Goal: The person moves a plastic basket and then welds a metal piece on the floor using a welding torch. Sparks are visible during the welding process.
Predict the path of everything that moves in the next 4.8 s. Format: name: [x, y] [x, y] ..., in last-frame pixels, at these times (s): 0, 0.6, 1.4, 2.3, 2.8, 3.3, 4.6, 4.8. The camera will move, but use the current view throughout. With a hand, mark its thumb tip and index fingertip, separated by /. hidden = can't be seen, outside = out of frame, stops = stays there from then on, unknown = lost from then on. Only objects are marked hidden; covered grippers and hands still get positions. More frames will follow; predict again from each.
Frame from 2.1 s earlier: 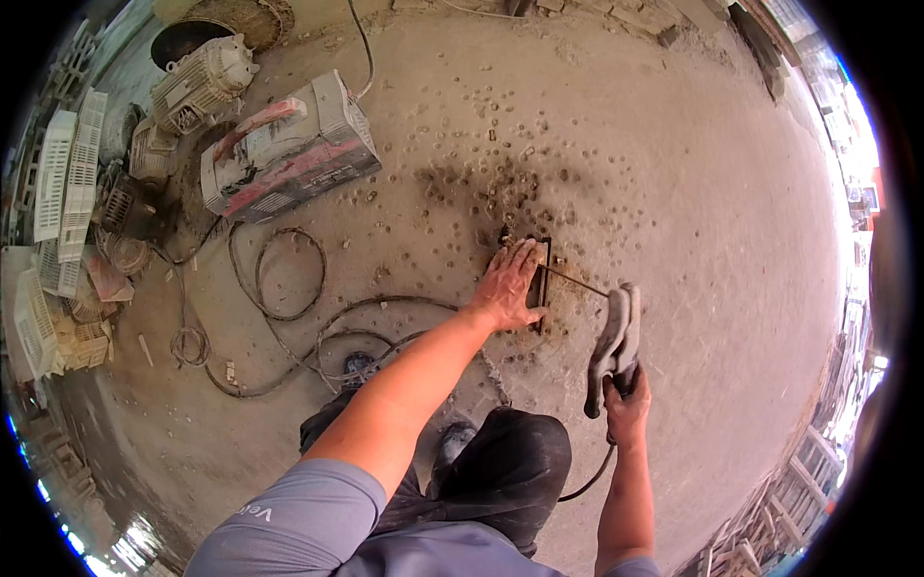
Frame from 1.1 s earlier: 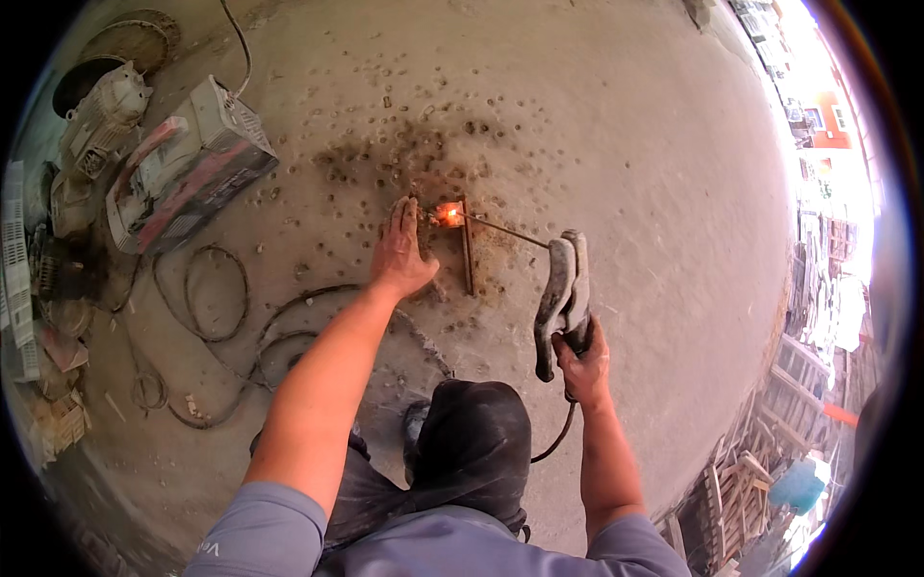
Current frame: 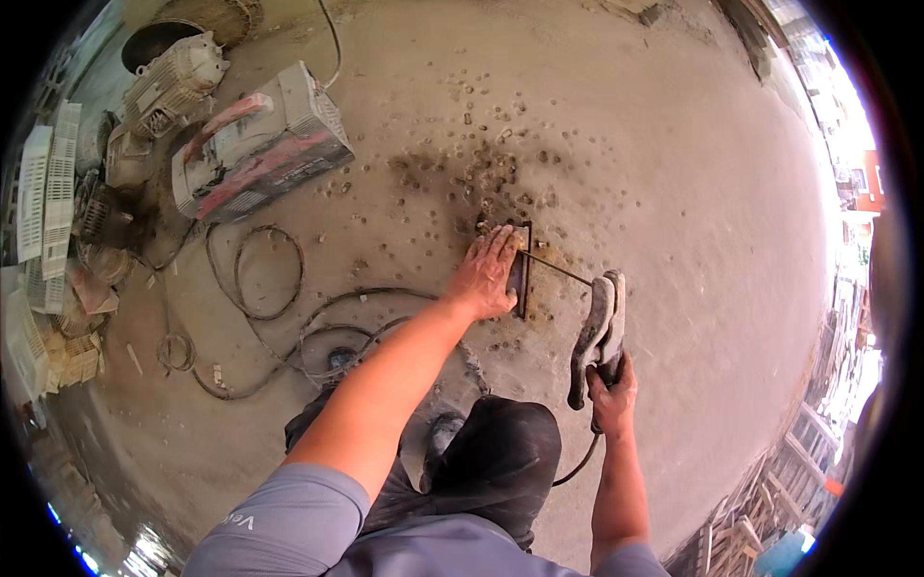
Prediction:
grey welding electrode holder with rod: [602, 335] [588, 346] [620, 337] [618, 381] [610, 380] [596, 355] stops
rusty ground clamp with cable: [484, 226] [484, 226] [484, 226] [474, 244] [483, 239] stops
left hand: [513, 289]/[515, 231] [511, 286]/[512, 228] [470, 258]/[461, 212] [478, 262]/[457, 258] [478, 260]/[460, 248] [485, 262]/[462, 251] stops
right hand: [591, 370]/[609, 345] [593, 373]/[610, 344] [602, 368]/[627, 345] [598, 410]/[622, 391] [590, 409]/[618, 388] [583, 392]/[612, 366] stops

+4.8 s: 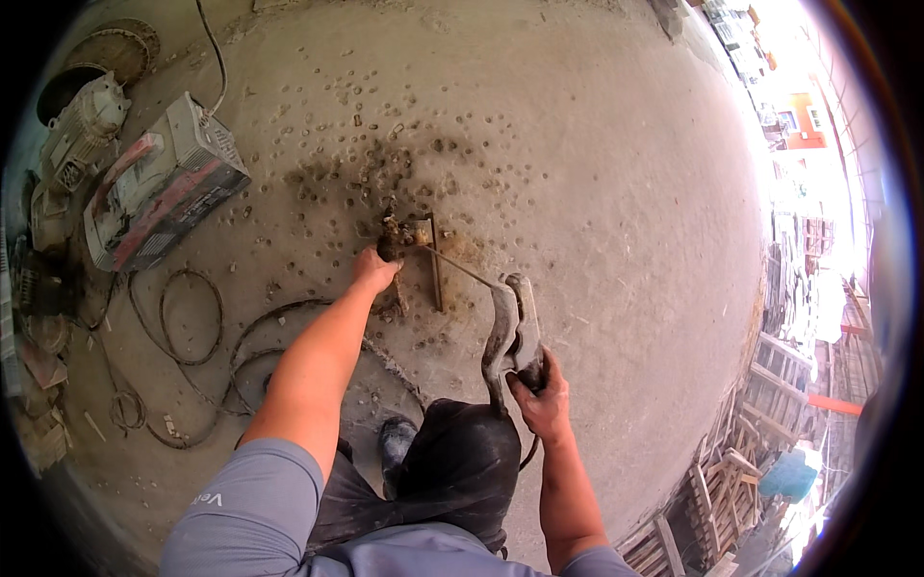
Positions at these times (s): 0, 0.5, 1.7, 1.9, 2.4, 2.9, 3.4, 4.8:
grey welding electrode holder with rod: [515, 336] [518, 337] [506, 337] [503, 336] [497, 334] [497, 332] [496, 331] [527, 311]
left hand: [400, 261]/[373, 252] [390, 260]/[372, 252] [398, 263]/[368, 246] [397, 259]/[363, 237] [419, 263]/[396, 206] [433, 266]/[421, 211] [438, 268]/[426, 211] [429, 268]/[398, 204]
right hand: [511, 378]/[536, 346] [513, 378]/[537, 346] [504, 376]/[528, 342] [502, 376]/[528, 342] [500, 373]/[520, 338] [499, 369]/[519, 336] [499, 369]/[520, 335] [519, 351]/[542, 321]

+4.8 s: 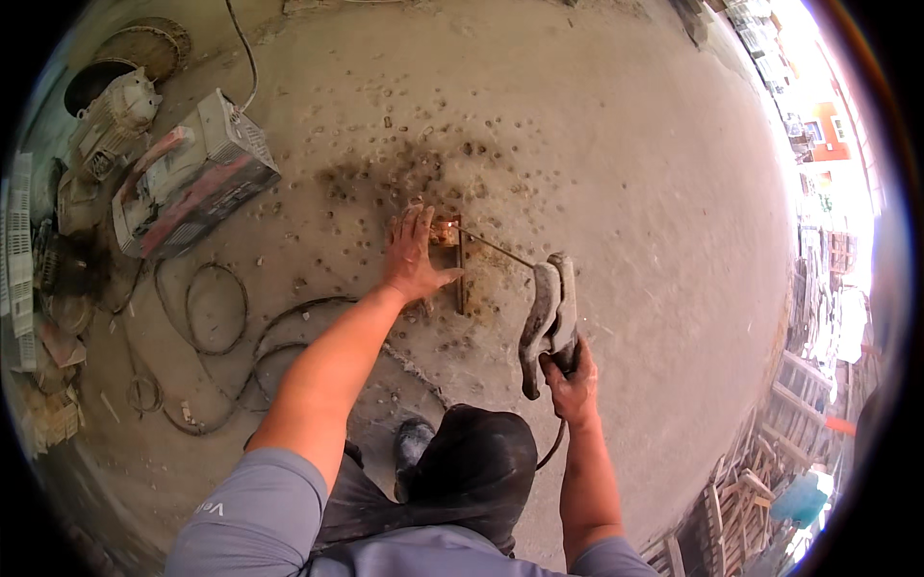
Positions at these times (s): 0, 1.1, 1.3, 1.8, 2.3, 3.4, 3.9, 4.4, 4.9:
grey welding electrode holder with rod: [553, 317] [531, 333] [515, 345] [551, 331] [531, 338] [562, 321] [533, 338] stops
left hand: [457, 270]/[429, 205] [464, 276]/[449, 214] stops
right hand: [543, 357]/[567, 328] [528, 368]/[552, 336] [527, 370]/[544, 338] [543, 365]/[567, 335] [528, 372]/[553, 342] [551, 357]/[557, 334] [526, 373]/[549, 344] stops

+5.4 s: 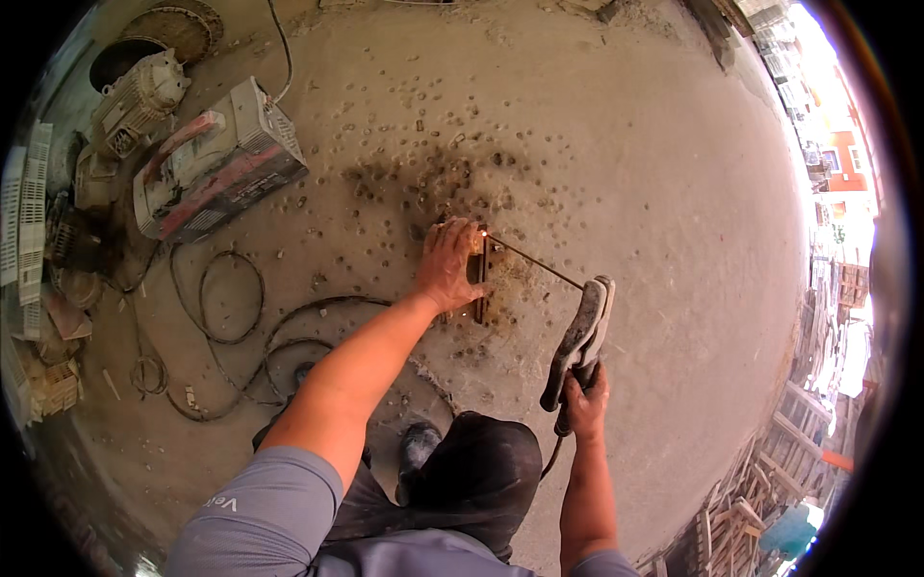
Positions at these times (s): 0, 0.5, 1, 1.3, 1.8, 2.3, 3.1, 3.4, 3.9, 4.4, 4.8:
right hand: [565, 372]/[576, 355] [560, 377]/[567, 364] [558, 370]/[567, 355] [554, 374]/[568, 352] [579, 360]/[573, 348] [568, 374]/[578, 355] [558, 372]/[566, 356] [558, 372]/[565, 357] [558, 371]/[566, 353] [579, 359]/[578, 350] [565, 374]/[573, 360]

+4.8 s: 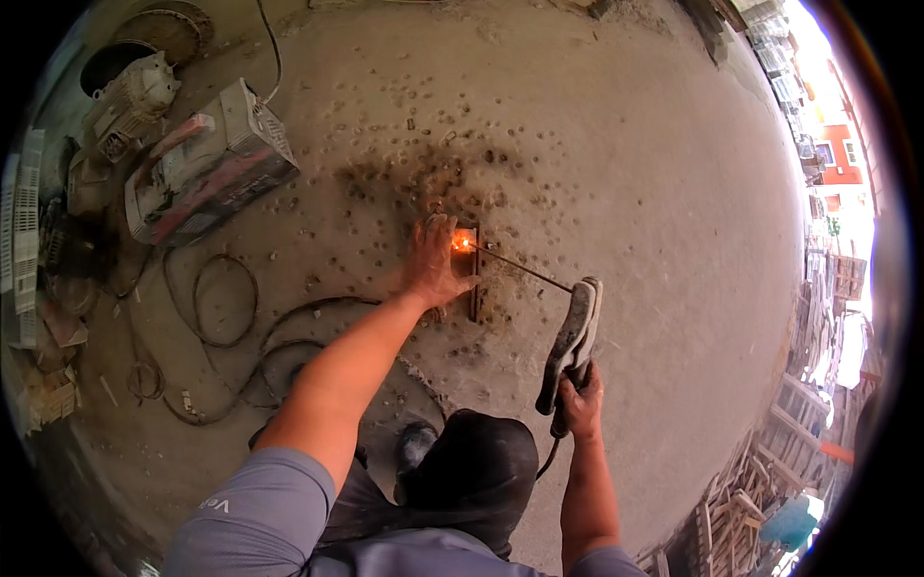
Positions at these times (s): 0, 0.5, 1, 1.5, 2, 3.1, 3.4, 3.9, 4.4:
grey welding electrode holder with rod: [575, 345] [564, 344] [564, 340] [558, 339] [565, 337] [533, 351] [528, 344] [521, 348] [566, 356]
left hand: [473, 277]/[452, 216] [475, 281]/[456, 219] [480, 287]/[468, 222] [479, 287]/[465, 222] [469, 277]/[445, 214] [463, 290]/[440, 224] [471, 288]/[452, 222] [468, 295]/[448, 227] [438, 292]/[404, 231]
right hand: [561, 372]/[569, 357] [553, 373]/[561, 355] [552, 369]/[560, 351] [548, 371]/[566, 346] [552, 365]/[564, 349] [534, 388]/[553, 355] [539, 380]/[552, 343] [529, 382]/[546, 348] [559, 390]/[567, 373]

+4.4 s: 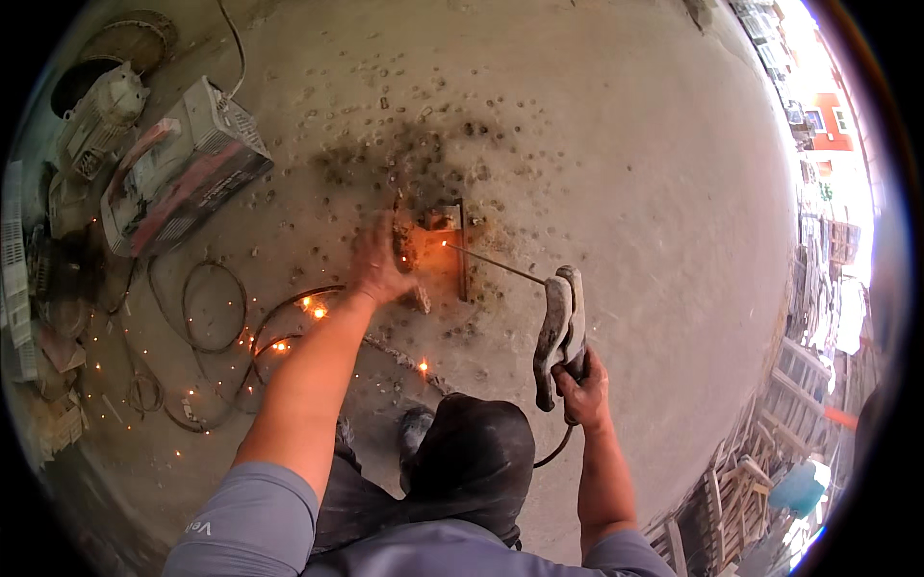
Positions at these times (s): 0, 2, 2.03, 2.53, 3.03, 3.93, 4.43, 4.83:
grey welding electrode holder with rod: [562, 332] [585, 373] [584, 374] [582, 376] [574, 374] [571, 368] [566, 351] [562, 353]
rusty ground clamp with cable: [404, 231] [393, 225] [394, 226] [390, 229] [393, 241] [390, 221] stops
left hand: [425, 274]/[384, 214] [357, 253]/[359, 223] [358, 252]/[360, 223] [344, 246]/[355, 213] [343, 251]/[364, 227] [343, 237]/[363, 214] [349, 236]/[365, 208] [358, 232]/[371, 207]
right hand: [556, 368]/[563, 349] [573, 404]/[581, 385] [572, 404]/[581, 386] [570, 407]/[580, 387] [563, 406]/[574, 385] [561, 403]/[574, 380] [555, 391]/[569, 366] [550, 393]/[568, 365]

